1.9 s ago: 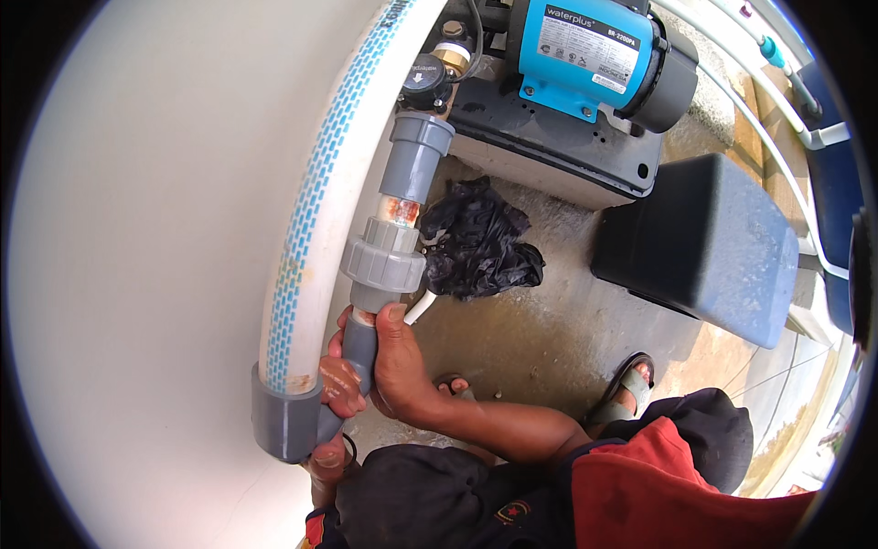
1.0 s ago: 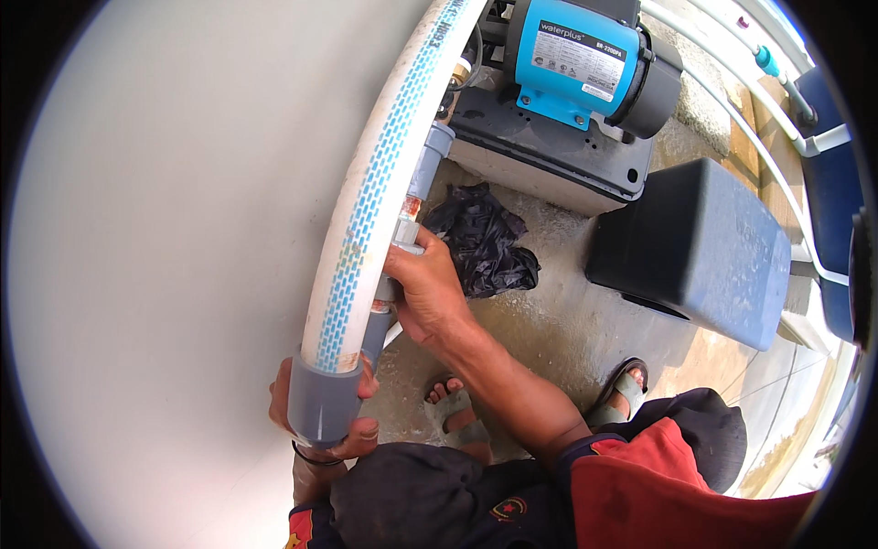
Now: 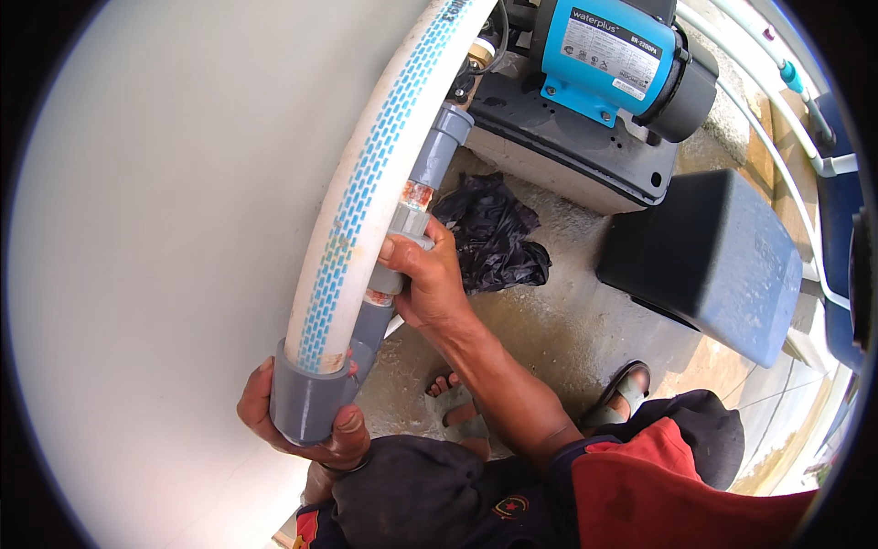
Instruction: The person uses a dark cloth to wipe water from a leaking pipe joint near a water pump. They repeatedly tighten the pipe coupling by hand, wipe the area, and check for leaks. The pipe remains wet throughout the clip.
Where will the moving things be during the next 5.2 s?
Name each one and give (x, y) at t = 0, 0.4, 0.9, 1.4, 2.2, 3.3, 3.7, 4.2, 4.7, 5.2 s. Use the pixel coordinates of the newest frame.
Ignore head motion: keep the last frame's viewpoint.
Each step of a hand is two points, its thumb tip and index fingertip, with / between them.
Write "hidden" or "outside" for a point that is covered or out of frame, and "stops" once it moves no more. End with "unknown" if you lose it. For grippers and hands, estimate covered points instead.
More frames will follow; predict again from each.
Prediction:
gray PVC union coupling nut: (409, 243) (394, 241) (370, 238) (365, 240) (348, 240) (347, 262) (346, 260) (361, 254) (376, 264) (379, 251)
left hand: (350, 417)/(264, 360) (191, 408)/(328, 308) (369, 360)/(345, 320) (358, 345)/(317, 310) (306, 150)/(312, 198) (332, 163)/(343, 209) (346, 157)/(344, 214) (347, 153)/(358, 215) (338, 162)/(335, 238) (297, 155)/(361, 199)
right hand: (377, 247)/(373, 209) (372, 241)/(370, 210) (331, 236)/(384, 214) (335, 246)/(352, 231) (325, 237)/(353, 225) (371, 189)/(353, 220) (364, 197)/(356, 218) (358, 200)/(353, 219) (396, 204)/(354, 223) (347, 249)/(398, 222)

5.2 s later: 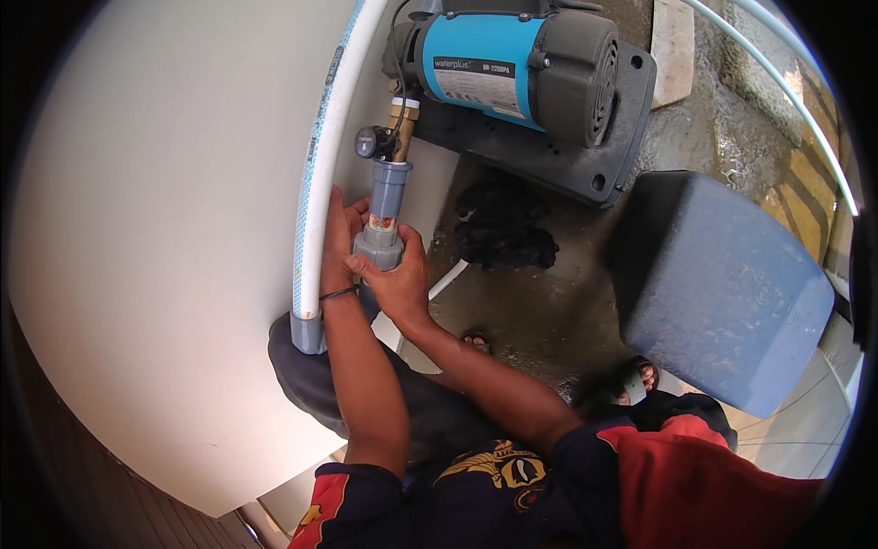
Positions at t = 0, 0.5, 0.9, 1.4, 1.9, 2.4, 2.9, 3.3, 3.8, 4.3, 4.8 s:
left hand: (327, 185)/(386, 203) (353, 188)/(397, 204) (362, 182)/(390, 195) (380, 194)/(404, 222) (375, 194)/(390, 218) (362, 196)/(376, 216) (362, 183)/(383, 203) (439, 279)/(406, 236) (481, 368)/(486, 337) (506, 364)/(517, 331) (496, 376)/(512, 344)
right hand: (357, 249)/(400, 225) (343, 248)/(374, 222) (347, 245)/(370, 229) (348, 245)/(369, 222) (348, 249)/(365, 222) (351, 253)/(365, 228) (415, 231)/(400, 220) (425, 276)/(416, 248) (479, 252)/(484, 224) (464, 254)/(477, 217) (393, 305)/(371, 250)

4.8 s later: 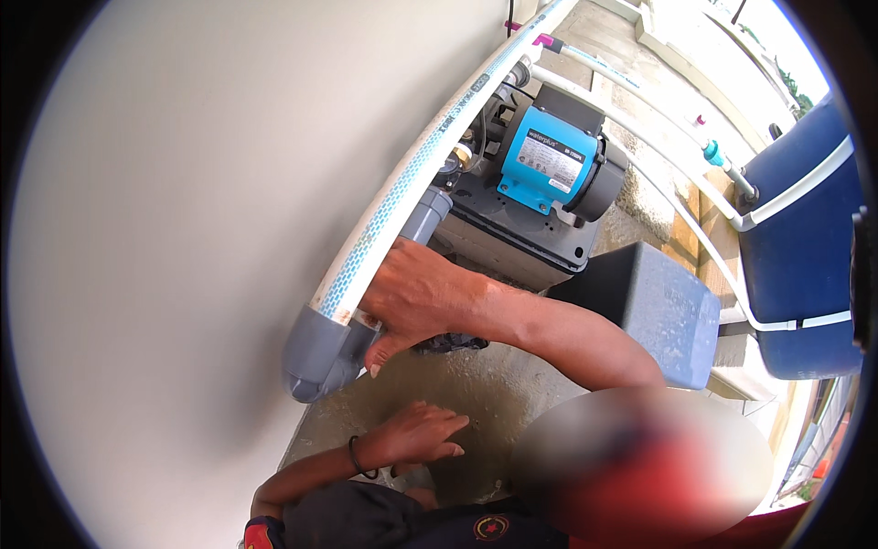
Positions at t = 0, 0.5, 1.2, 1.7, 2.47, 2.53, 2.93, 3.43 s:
right hand: (375, 362)/(353, 292) (337, 351)/(341, 290) (373, 257)/(371, 245) (379, 255)/(359, 231) (385, 257)/(385, 249) stops

